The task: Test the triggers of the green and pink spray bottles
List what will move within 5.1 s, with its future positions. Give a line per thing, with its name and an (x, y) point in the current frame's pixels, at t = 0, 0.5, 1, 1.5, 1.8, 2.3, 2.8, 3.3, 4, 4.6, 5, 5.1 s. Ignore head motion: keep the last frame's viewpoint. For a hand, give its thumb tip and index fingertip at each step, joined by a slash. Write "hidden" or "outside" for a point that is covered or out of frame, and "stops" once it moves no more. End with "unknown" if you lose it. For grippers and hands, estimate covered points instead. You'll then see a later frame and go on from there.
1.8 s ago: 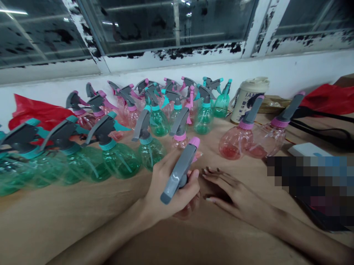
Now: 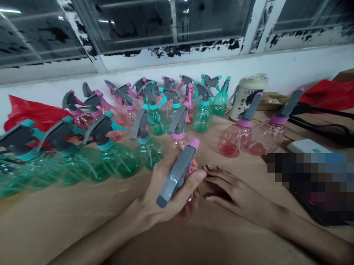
pink spray bottle with grey trigger: (182, 189) (183, 189) (183, 189) (182, 188) (186, 191) (229, 184) (215, 148) (211, 140) stops
pink spray bottle with grey trigger: (237, 133) (237, 133) (237, 133) (237, 133) (237, 133) (237, 133) (237, 133) (237, 133) (236, 128) (252, 158) (205, 206) (190, 210)
left hand: (200, 170)/(197, 170) (197, 171)/(203, 165) (196, 171)/(202, 163) (202, 172)/(203, 162) (208, 177)/(204, 157) (262, 193)/(244, 157) (190, 215)/(196, 196) (203, 215)/(202, 191) (208, 203)/(210, 184) (220, 201)/(223, 184) (223, 206)/(211, 166) (208, 200)/(200, 171)
right hand: (210, 198)/(203, 178) (210, 199)/(203, 177) (210, 198)/(202, 177) (210, 200)/(202, 177) (210, 215)/(201, 175) (212, 210)/(212, 182) (207, 158)/(216, 139) (205, 149)/(214, 126) (232, 129)/(246, 119) (244, 168)/(258, 149) (191, 252)/(211, 202) (170, 259)/(195, 202)

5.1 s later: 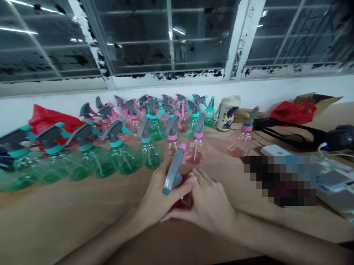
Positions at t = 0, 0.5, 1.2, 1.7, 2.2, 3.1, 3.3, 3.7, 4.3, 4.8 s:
pink spray bottle with grey trigger: (179, 188) (160, 185) (164, 176) (164, 174) (164, 172) (168, 172) stops
left hand: (190, 178)/(186, 160) (167, 173)/(167, 164) (170, 166)/(174, 166) unknown
right hand: (163, 215)/(183, 185) (189, 198)/(186, 178) (189, 197)/(186, 179) (190, 197)/(187, 179) (190, 197)/(187, 179) stops

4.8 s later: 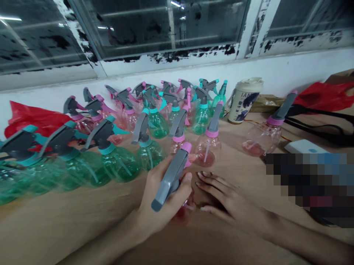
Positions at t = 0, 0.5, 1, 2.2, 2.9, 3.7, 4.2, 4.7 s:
pink spray bottle with grey trigger: (178, 193) (178, 192) (178, 191) (179, 191) (200, 198) (247, 148) (236, 135) (237, 138)
left hand: (188, 174)/(196, 165) (190, 173)/(194, 168) (187, 170)/(189, 173) (194, 167)/(192, 169) (219, 183)/(211, 164) (227, 215)/(223, 182) (219, 218)/(223, 189) (222, 205)/(226, 182)
right hand: (206, 208)/(196, 185) (205, 208)/(197, 185) (204, 208)/(197, 185) (204, 208)/(197, 185) (206, 244)/(203, 184) (242, 157)/(249, 135) (231, 143)/(240, 129) (281, 119)/(285, 118)

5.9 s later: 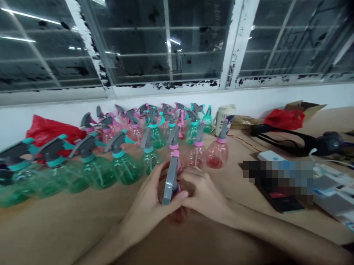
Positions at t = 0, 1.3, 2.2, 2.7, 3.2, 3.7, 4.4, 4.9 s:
pink spray bottle with grey trigger: (175, 194) (168, 190) (170, 186) stops
left hand: (183, 191)/(175, 161) (173, 174)/(176, 173) (177, 171)/(180, 164) unknown
right hand: (173, 196)/(175, 190) (195, 208)/(188, 190) (196, 210)/(189, 192) stops

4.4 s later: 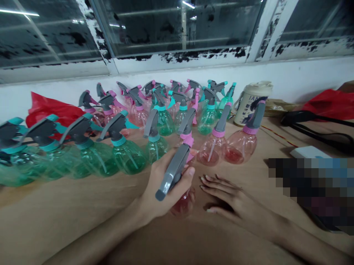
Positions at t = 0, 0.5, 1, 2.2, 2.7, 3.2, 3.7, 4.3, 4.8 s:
pink spray bottle with grey trigger: (180, 185) (179, 186) (179, 187) (179, 186) (179, 190) (194, 194) (269, 207) (322, 139) (275, 128)
left hand: (189, 168)/(188, 168) (189, 170)/(196, 162) (190, 170)/(192, 170) (188, 172)/(192, 170) (188, 167)/(191, 172) (211, 177)/(208, 156) (307, 208)/(285, 169) (256, 201)/(256, 181) (245, 201)/(248, 187)
right hand: (210, 212)/(200, 187) (211, 212)/(200, 187) (211, 211)/(200, 187) (211, 212)/(201, 188) (211, 212)/(201, 188) (215, 240)/(205, 183) (250, 238)/(246, 204) (316, 140)/(313, 132) (271, 127)/(272, 121)

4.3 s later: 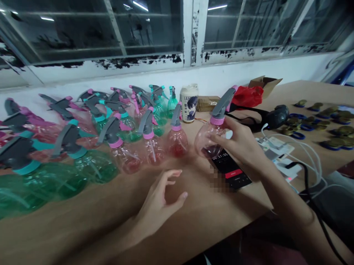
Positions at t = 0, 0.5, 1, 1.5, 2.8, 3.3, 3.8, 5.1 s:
pink spray bottle with grey trigger: (213, 132) (199, 126) (198, 129) (195, 133) stops
green spray bottle with grey trigger: hidden hidden hidden hidden outside outside hidden (88, 228)
left hand: (182, 192)/(181, 175) (177, 195)/(178, 182) (176, 196)/(177, 182) (165, 201)/(167, 185) outside outside unknown
right hand: (209, 134)/(211, 127) (195, 126)/(198, 121) (196, 132)/(194, 122) (198, 136)/(200, 120) outside outside outside outside/(102, 204)

